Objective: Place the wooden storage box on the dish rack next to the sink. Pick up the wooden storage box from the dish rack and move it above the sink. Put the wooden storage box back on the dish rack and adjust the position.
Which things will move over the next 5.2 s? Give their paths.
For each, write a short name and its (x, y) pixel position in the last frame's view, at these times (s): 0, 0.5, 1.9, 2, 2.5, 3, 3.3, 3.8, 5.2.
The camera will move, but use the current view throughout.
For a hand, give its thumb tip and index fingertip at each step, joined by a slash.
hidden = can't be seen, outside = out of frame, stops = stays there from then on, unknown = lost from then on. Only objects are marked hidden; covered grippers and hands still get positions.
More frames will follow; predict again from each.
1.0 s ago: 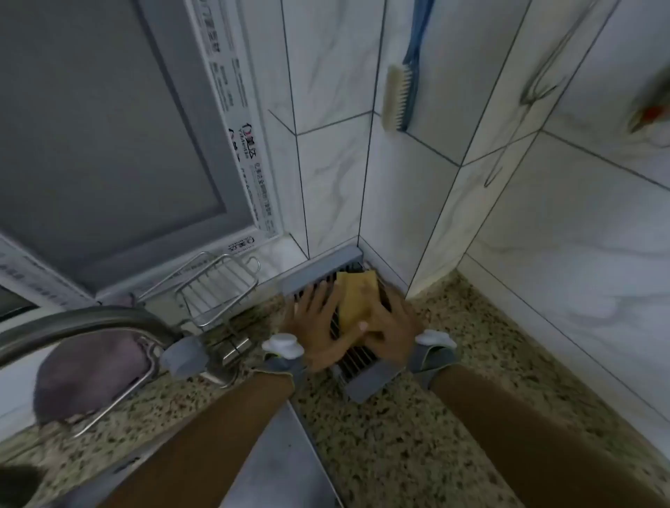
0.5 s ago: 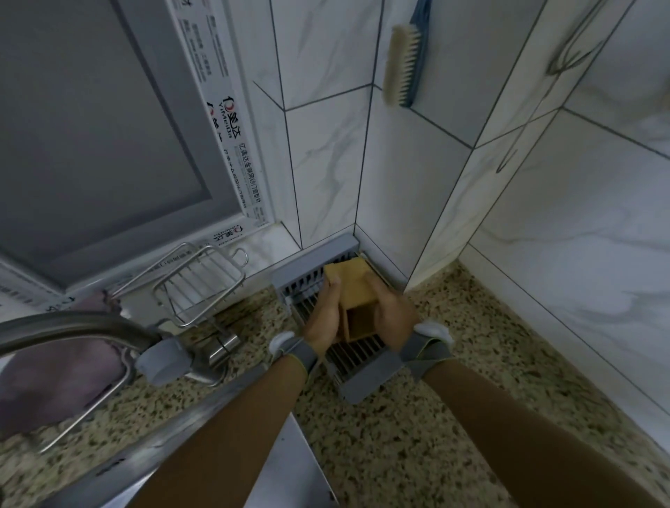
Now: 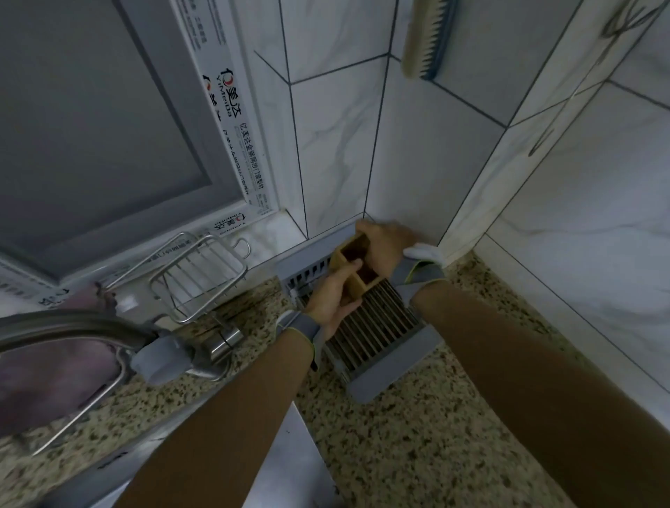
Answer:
wooden storage box: hidden hidden outside outside outside outside outside (267, 485) (318, 269)
left hand: (360, 261)/(353, 260) (358, 261)/(359, 269) outside outside outside outside outside (228, 461)/(257, 486) (293, 264)/(301, 279)
right hand: (366, 243)/(355, 228) (371, 239)/(360, 212) outside outside outside outside outside (274, 485)/(277, 429) (306, 301)/(303, 273)

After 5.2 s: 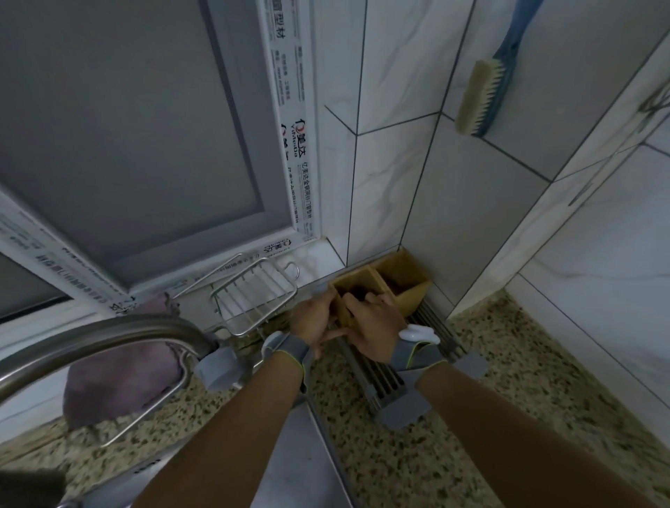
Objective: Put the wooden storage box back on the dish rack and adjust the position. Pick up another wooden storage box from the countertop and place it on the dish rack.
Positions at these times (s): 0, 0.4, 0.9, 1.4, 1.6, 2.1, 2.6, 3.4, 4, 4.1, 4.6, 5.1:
wooden storage box: (358, 295) (356, 301) (361, 314) stops
wooden storage box: hidden hidden hidden hidden hidden hidden hidden outside outside outside outside (432, 388)
left hand: (336, 289)/(341, 303) (332, 297)/(342, 313) (383, 391)/(397, 412) outside outside unknown
right hand: (346, 325)/(345, 299) (351, 344)/(345, 297) outside/(461, 459) outside outside unknown

